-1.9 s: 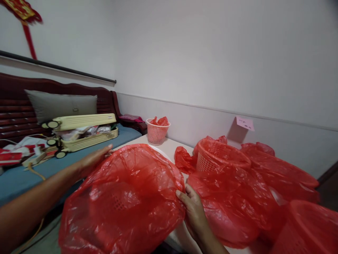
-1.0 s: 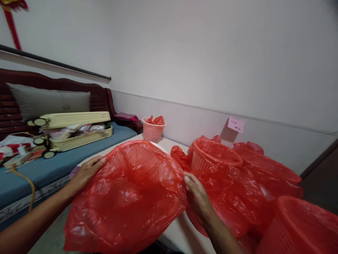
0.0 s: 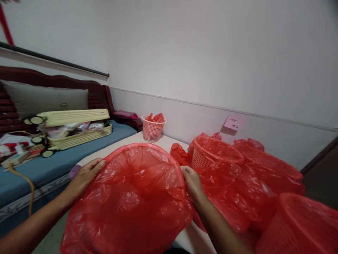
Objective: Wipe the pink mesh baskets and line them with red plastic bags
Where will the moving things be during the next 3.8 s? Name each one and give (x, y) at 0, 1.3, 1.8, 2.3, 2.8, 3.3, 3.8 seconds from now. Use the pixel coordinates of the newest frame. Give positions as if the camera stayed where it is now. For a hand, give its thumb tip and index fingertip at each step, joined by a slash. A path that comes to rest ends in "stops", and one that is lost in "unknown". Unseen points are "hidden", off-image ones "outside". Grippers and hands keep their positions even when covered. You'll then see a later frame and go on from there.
pink mesh basket: (136, 193) (145, 195) (140, 178) (140, 178) (140, 178) (140, 174) (138, 176)
red plastic liner bag: (131, 199) (145, 181) (146, 165) (143, 164) (142, 165) (143, 165) (138, 164)
left hand: (107, 161)/(108, 167) (106, 167)/(104, 172) (108, 160)/(106, 164) (103, 161)/(103, 159) (106, 174)/(108, 173) (117, 176)/(120, 180) (118, 173)/(118, 180)
right hand: (178, 168)/(179, 173) (179, 167)/(179, 168) (174, 161)/(174, 163) (172, 161)/(174, 162) (171, 161)/(174, 163) (173, 158)/(170, 160) (156, 187)/(155, 187)

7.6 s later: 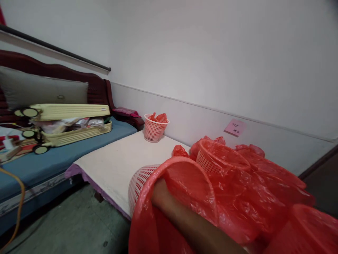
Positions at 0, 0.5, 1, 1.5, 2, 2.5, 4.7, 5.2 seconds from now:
pink mesh basket: hidden hidden (162, 182) (155, 168) (152, 167) (152, 174) (169, 196) (169, 195)
red plastic liner bag: hidden hidden (164, 180) (155, 164) (152, 162) (152, 161) (172, 190) (171, 188)

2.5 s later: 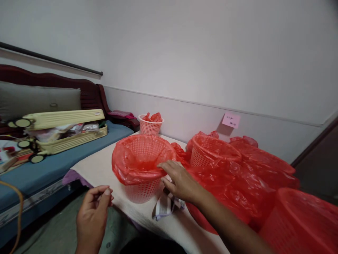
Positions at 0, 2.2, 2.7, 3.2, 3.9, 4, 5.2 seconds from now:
pink mesh basket: (144, 171) (163, 192) (163, 190) (143, 162) (146, 162) stops
red plastic liner bag: (144, 159) (166, 186) (165, 184) (143, 154) (147, 153) stops
checkered cloth: (168, 203) (168, 203) (168, 203) (168, 203) (168, 203) (168, 203) (172, 197)
left hand: (112, 188)/(108, 187) (153, 243)/(161, 241) (155, 237)/(161, 235) (138, 175)/(139, 175) (127, 173)/(129, 175) (129, 169)/(130, 171) (150, 186)/(148, 190)
right hand: (164, 178)/(157, 169) (134, 203)/(135, 200) (139, 194)/(138, 193) (158, 160)/(155, 160) (175, 171)/(175, 169) (171, 176)/(171, 174) (170, 213)/(165, 210)

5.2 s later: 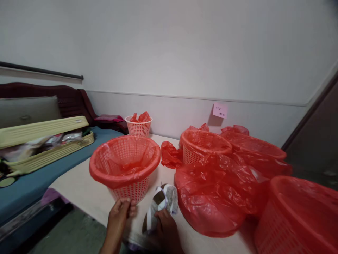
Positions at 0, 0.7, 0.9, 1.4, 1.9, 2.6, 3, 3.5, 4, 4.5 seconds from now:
checkered cloth: (160, 205) (163, 201) (164, 201) (163, 201) (163, 202) (163, 200) (163, 200) (159, 197) (156, 187) (155, 184)
left hand: (132, 197)/(131, 202) (149, 212)/(149, 218) (149, 210)/(148, 216) (148, 208)/(148, 214) (149, 203)/(148, 209) (149, 204)/(147, 209) (149, 204)/(148, 208) (147, 204)/(147, 209) stops
right hand: (162, 222)/(155, 219) (160, 222)/(156, 219) (160, 220)/(156, 219) (160, 222)/(156, 219) (162, 223)/(157, 218) (161, 226)/(157, 218) (161, 226)/(157, 219) (157, 221)/(153, 216) (154, 204)/(149, 199) (154, 203)/(149, 197)

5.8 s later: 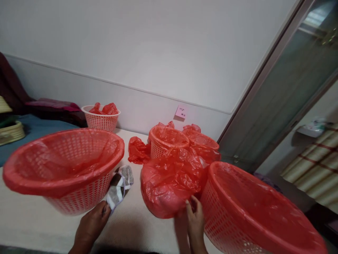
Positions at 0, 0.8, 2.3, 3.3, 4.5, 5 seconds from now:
puffy red plastic bag: (170, 183) (163, 185) (154, 198) (151, 189) (54, 144) (63, 149)
right hand: (187, 200)/(190, 197) (159, 180)/(158, 174) (166, 184)/(173, 173) (179, 159)/(174, 160) (84, 127)/(85, 125) unknown

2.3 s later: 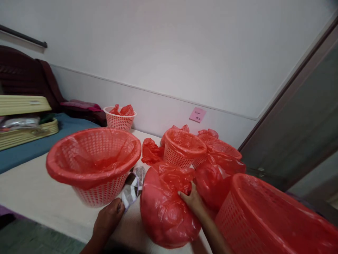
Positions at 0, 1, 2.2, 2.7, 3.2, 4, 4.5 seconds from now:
puffy red plastic bag: (169, 203) (169, 197) (81, 141) (87, 145) (91, 148) (92, 152) (90, 152)
right hand: (180, 191)/(188, 179) (199, 167)/(194, 166) (109, 126)/(110, 124) unknown

